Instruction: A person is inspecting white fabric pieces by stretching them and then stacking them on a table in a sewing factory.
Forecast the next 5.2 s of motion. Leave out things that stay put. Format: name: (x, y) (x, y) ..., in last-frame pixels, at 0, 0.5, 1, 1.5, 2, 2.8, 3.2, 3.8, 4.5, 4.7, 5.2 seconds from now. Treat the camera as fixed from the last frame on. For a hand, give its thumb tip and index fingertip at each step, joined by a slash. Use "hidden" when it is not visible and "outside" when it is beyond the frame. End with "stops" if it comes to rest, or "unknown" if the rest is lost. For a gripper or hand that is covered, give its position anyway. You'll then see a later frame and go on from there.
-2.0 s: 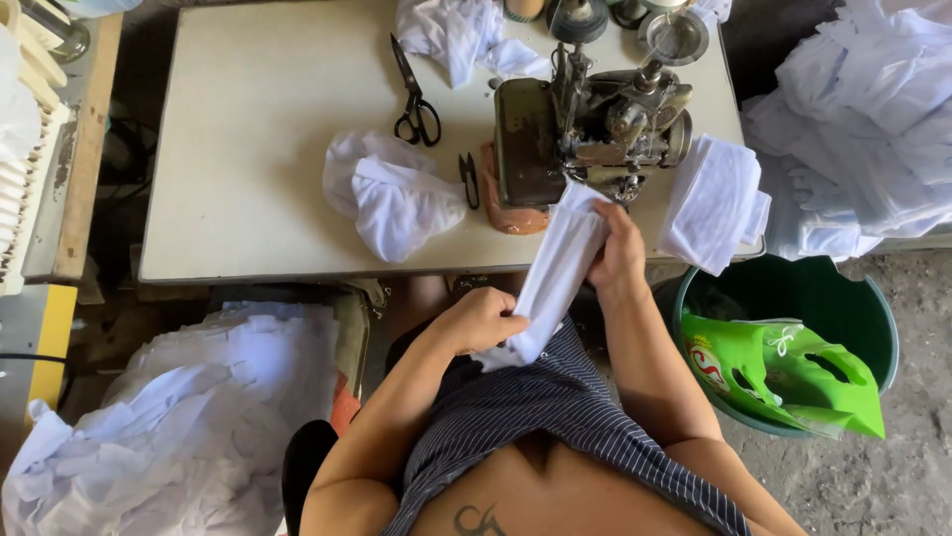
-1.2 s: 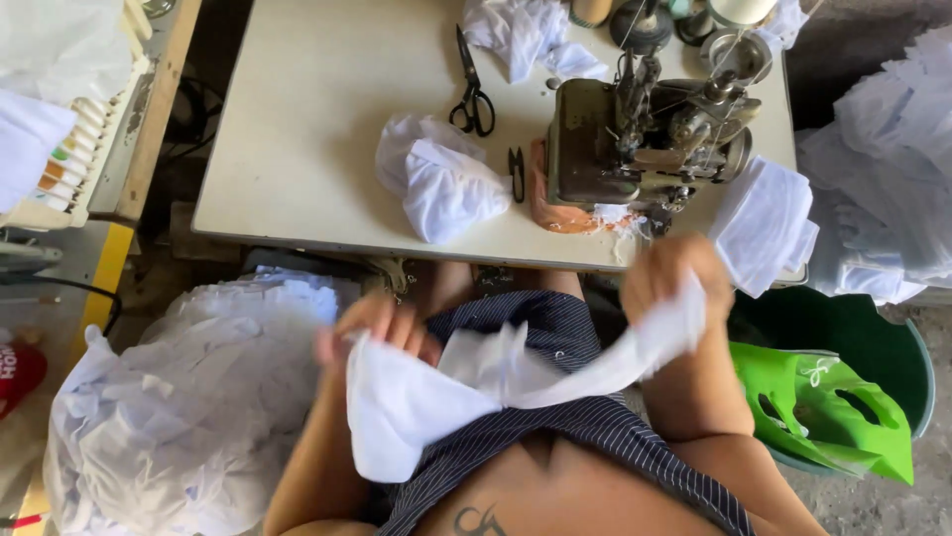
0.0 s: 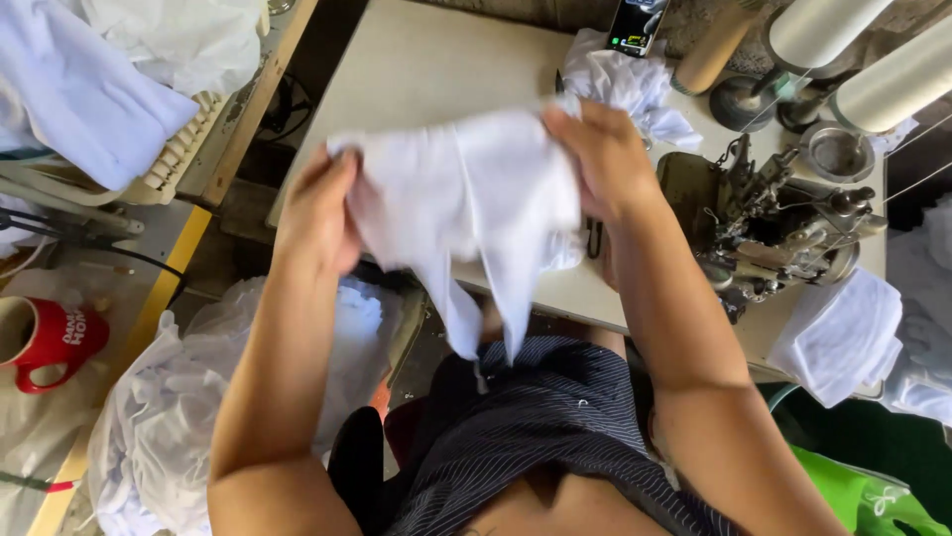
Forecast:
white fabric garment: (464, 201) (393, 79) (411, 93) stops
white fabric garment: (562, 250) (562, 250) (530, 226) (589, 244) (703, 373) (703, 383) (693, 326) (619, 313) (656, 316) (652, 319) (639, 309)
left hand: (355, 156)/(361, 149) (317, 83)/(320, 81) (558, 207)/(555, 170) (573, 147)/(584, 149) (617, 295)/(601, 291) (871, 369)/(831, 337) (900, 312)/(904, 318) (709, 235)/(708, 233) (793, 284)/(794, 280) (807, 290)/(816, 289) (729, 230)/(731, 232)
right hand: (545, 113)/(545, 131) (481, 92)/(476, 74) (550, 190)/(556, 191) (684, 196)/(702, 198) (885, 347)/(869, 311) (878, 367)/(882, 352) (672, 333)/(688, 326) (649, 346)/(654, 339) (646, 343)/(656, 342) (657, 338)/(664, 338) (648, 371)/(652, 366)

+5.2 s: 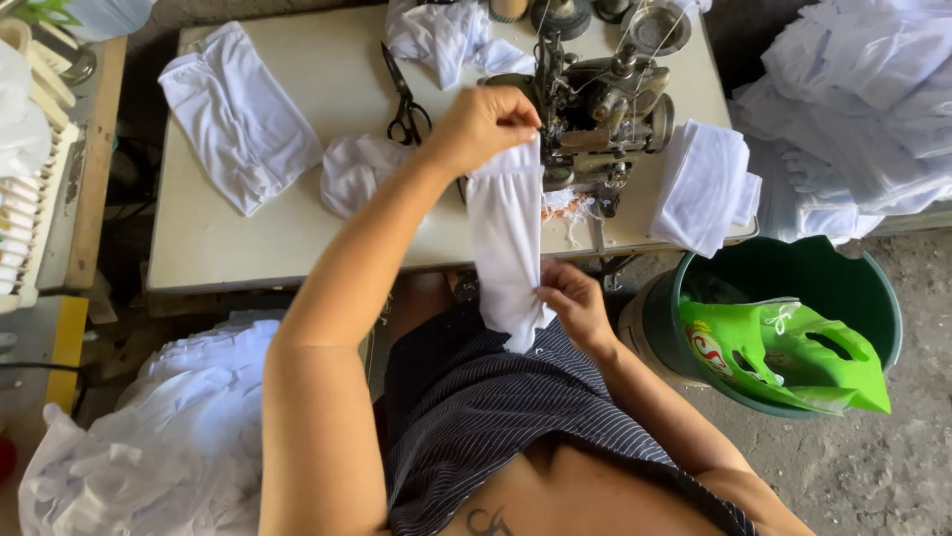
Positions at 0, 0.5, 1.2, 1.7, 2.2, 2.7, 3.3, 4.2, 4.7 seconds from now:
white fabric garment: (507, 238) (524, 270) (534, 261) (527, 242) (519, 222) (524, 204) (516, 175) (542, 205) (533, 191)
left hand: (535, 134)/(534, 135) (547, 201)/(545, 171) (549, 182)/(554, 160) (550, 188)/(547, 162) (550, 189)/(547, 169) (549, 190)/(507, 87) (579, 308)/(557, 259) (544, 260)/(533, 259) (599, 285)/(595, 283)
right hand: (539, 291)/(539, 286) (534, 314)/(538, 314) (557, 302)/(560, 305) (545, 270)/(545, 286) (541, 230)/(541, 247) (546, 215)/(545, 230) (579, 240)/(556, 244) (611, 266)/(630, 265) (606, 279)/(601, 285)

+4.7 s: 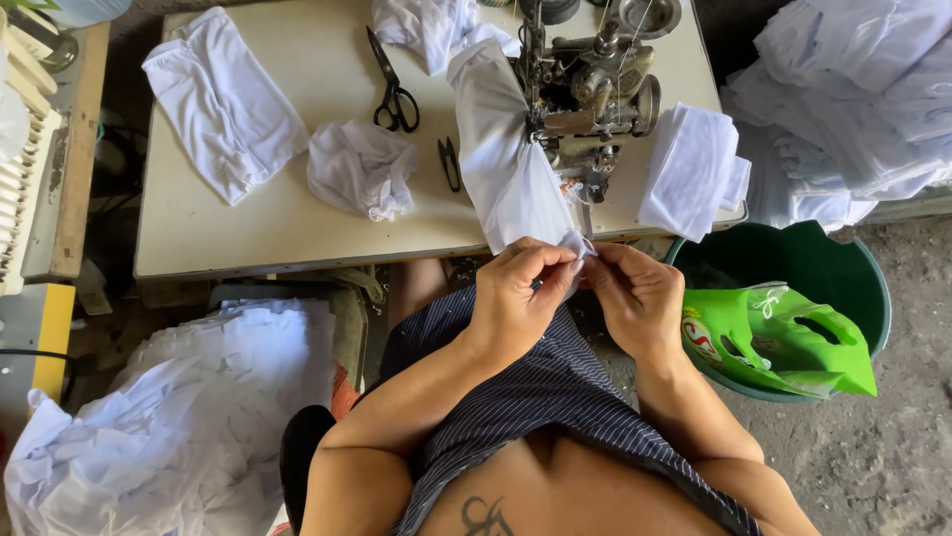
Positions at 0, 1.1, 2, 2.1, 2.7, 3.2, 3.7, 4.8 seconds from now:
white fabric garment: (509, 164) (531, 183) (504, 177) (498, 149) (499, 159) (498, 155) (497, 140) (431, 113)
left hand: (575, 259)/(571, 256) (509, 219)/(501, 201) (473, 156)/(455, 147) (527, 169)/(527, 155) (537, 174)/(536, 154) (532, 153)/(513, 127) (491, 58)/(488, 63) (374, 67)/(386, 31)
right hand: (584, 254)/(580, 260) (631, 253)/(648, 233) (548, 292)/(553, 288) (544, 289)/(551, 288) (534, 270)/(541, 258) (534, 242)/(547, 228) (530, 196)/(532, 182) (526, 188)/(548, 180)

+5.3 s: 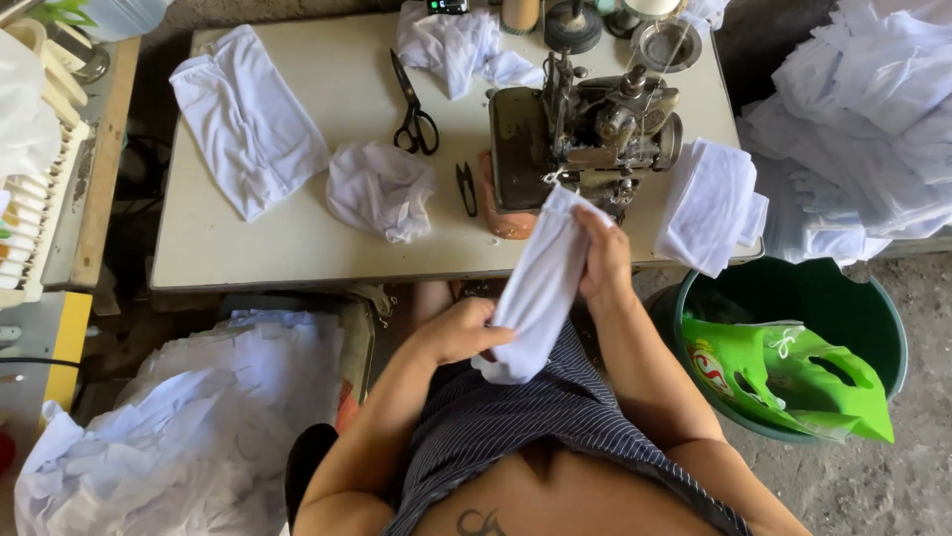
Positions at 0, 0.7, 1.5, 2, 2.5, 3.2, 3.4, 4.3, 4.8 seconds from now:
white fabric garment: (540, 286) (484, 298) (366, 367) (298, 284) (107, 49) (232, 129) stops
white fabric garment: (379, 189) (379, 189) (379, 189) (379, 189) (379, 189) (344, 176) (358, 183) (517, 283) (581, 234)
left hand: (515, 335)/(511, 333) (355, 376)/(354, 355) (303, 285)/(372, 278) (187, 293)/(172, 311) outside (388, 194)/(361, 181) (388, 175)/(383, 184) (397, 228)/(393, 228) (572, 450)/(568, 376)
right hand: (578, 209)/(580, 218) (613, 279)/(628, 256) (452, 330)/(443, 333) (329, 198)/(321, 168) unknown

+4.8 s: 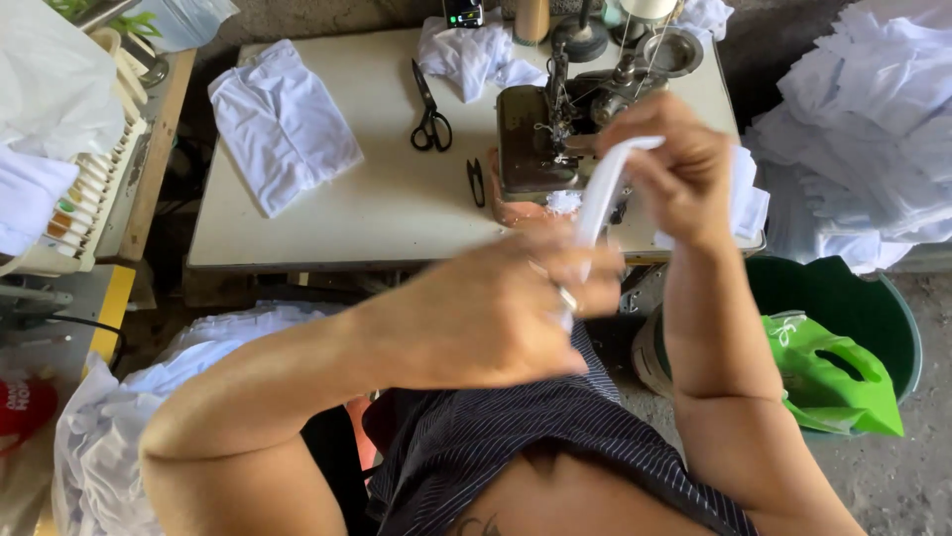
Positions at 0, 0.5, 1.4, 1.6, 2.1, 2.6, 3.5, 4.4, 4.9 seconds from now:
white fabric garment: (598, 201) (516, 274) (494, 217) (495, 214) (532, 252) (535, 258) (535, 248) (533, 207) (534, 203)
left hand: (583, 362)/(581, 294) (575, 197)/(540, 190) (470, 130)/(468, 122) (495, 134)/(491, 126) (557, 165)/(557, 156) (549, 190)/(556, 166) (554, 190)/(555, 168) (556, 183)/(533, 127) (556, 172)/(523, 94)
right hand: (623, 154)/(614, 156) (579, 175)/(573, 174) (550, 239)/(558, 238) (553, 245)/(561, 242) (543, 289)/(547, 288) (545, 304)/(549, 296) (550, 266)/(555, 267) (549, 201)/(551, 207) (550, 245)/(562, 234)

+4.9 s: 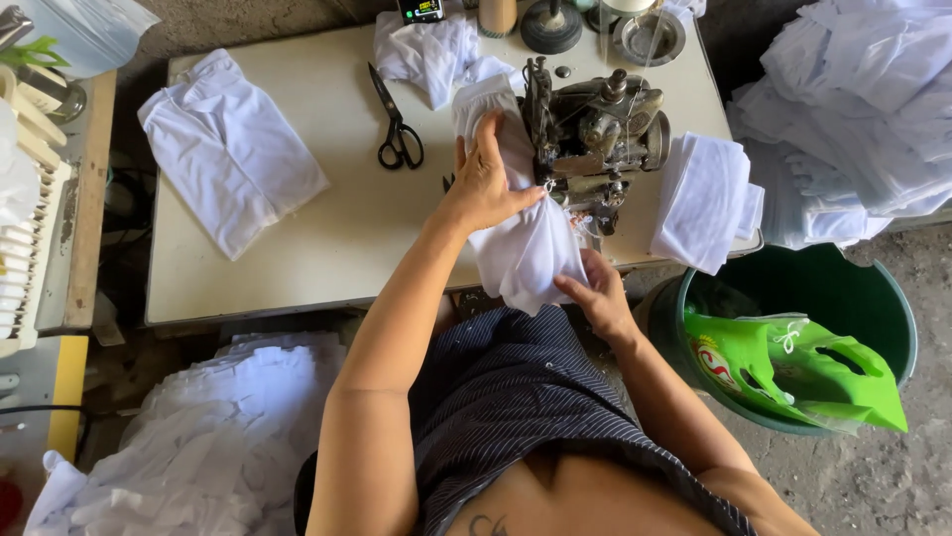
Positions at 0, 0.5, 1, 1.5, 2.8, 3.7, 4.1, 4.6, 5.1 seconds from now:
white fabric garment: (521, 223) (534, 224) (507, 208) (531, 240) (514, 222) (512, 215) (503, 201) (508, 202) (503, 166)
left hand: (544, 193)/(500, 110) (495, 299)/(483, 257) (530, 318)/(527, 290) (558, 325)/(559, 328) (458, 191)/(441, 207) (550, 212)/(546, 190) (543, 211)/(543, 189) (510, 141)/(506, 104) (490, 90)/(486, 95)
right hand: (544, 276)/(556, 260) (640, 267)/(632, 248) (574, 283)/(572, 277) (594, 326)/(606, 323) (580, 325)/(580, 313) (554, 312)/(559, 308) (539, 290)/(544, 288) (546, 258)/(562, 254) (539, 220)/(538, 206)

